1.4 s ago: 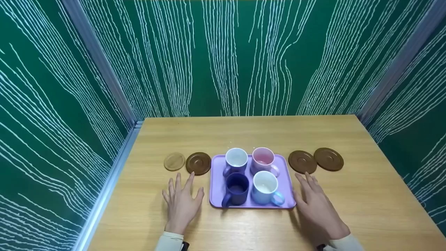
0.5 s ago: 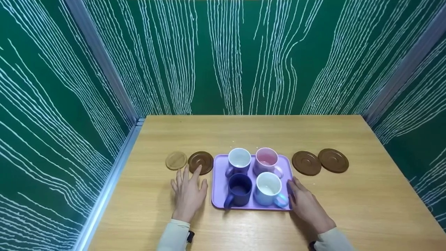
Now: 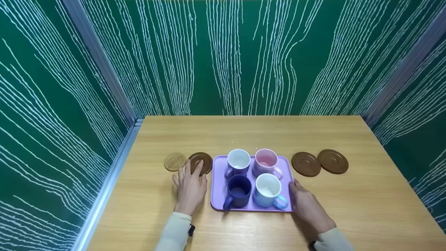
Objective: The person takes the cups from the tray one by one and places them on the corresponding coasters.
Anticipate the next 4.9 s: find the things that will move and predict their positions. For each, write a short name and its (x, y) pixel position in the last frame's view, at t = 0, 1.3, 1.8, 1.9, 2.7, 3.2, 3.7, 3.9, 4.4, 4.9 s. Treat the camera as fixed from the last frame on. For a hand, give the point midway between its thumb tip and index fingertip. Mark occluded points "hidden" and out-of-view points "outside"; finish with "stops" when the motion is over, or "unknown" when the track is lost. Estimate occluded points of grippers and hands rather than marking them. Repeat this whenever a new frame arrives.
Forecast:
brown round coaster: (200, 163) (200, 162) (200, 162) (200, 162) (203, 153) (205, 148) (210, 144) (212, 143) (218, 143) (219, 143)

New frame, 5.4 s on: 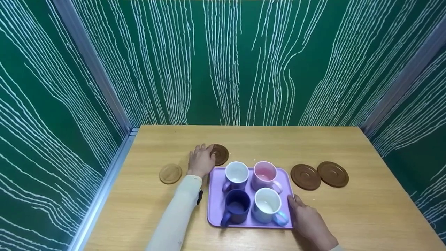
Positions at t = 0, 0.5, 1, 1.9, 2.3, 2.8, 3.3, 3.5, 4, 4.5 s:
light wooden coaster: (171, 174) (171, 174) (171, 174) (170, 174) (171, 174) (171, 173) (173, 170) (175, 168) (181, 162) (185, 157)
left hand: (222, 148) (207, 151) (200, 162) (190, 173) (189, 171) (188, 172) (190, 170) (192, 167) (197, 162) (201, 159)

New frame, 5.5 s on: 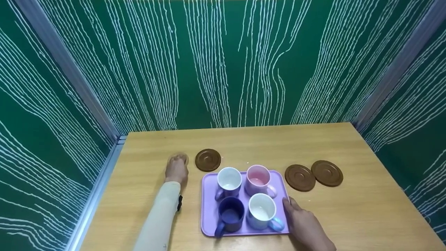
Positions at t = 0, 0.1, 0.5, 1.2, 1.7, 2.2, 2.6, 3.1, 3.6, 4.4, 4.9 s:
left hand: (194, 164) (195, 162) (195, 161) (195, 168) (215, 195) stops
right hand: (294, 206) (294, 206) (295, 206) (295, 206) (294, 206) (296, 206) (294, 206) (294, 206) (294, 206) (294, 204) (307, 184)

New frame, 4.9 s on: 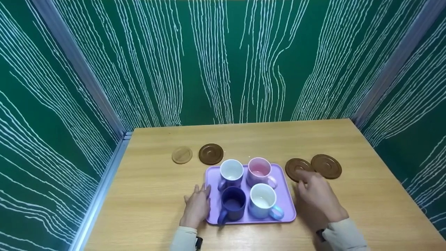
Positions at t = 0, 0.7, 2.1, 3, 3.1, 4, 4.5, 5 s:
brown round coaster: (299, 170) (299, 170) (296, 164) (289, 154) (287, 153) (278, 150) (274, 150) (272, 151)
right hand: (306, 175) (303, 165) (294, 161) (287, 151) (286, 150) (277, 147) (273, 148) (271, 149)

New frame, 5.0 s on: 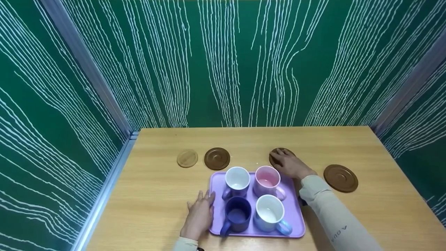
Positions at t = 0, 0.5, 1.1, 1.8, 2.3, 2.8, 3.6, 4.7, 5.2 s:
brown round coaster: (341, 178) (341, 178) (341, 178) (341, 178) (341, 178) (340, 179) (340, 177) (327, 168) (320, 163)
right hand: (281, 157) (286, 153) (310, 159) (326, 176) (341, 174) (340, 170) (337, 171) (326, 163) (319, 158)

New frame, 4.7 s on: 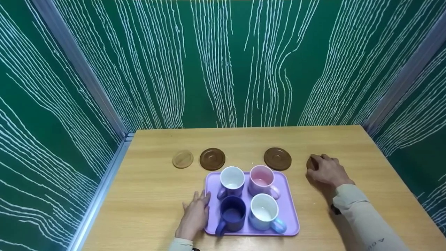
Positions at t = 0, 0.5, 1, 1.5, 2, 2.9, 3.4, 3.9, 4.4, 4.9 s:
brown round coaster: (321, 167) (314, 161) (310, 159) (309, 159) (310, 159) (310, 159) (312, 162) stops
right hand: (319, 162) (312, 157) (309, 155) (308, 154) (309, 154) (310, 153) (319, 160) (322, 169) (303, 195) (296, 203)

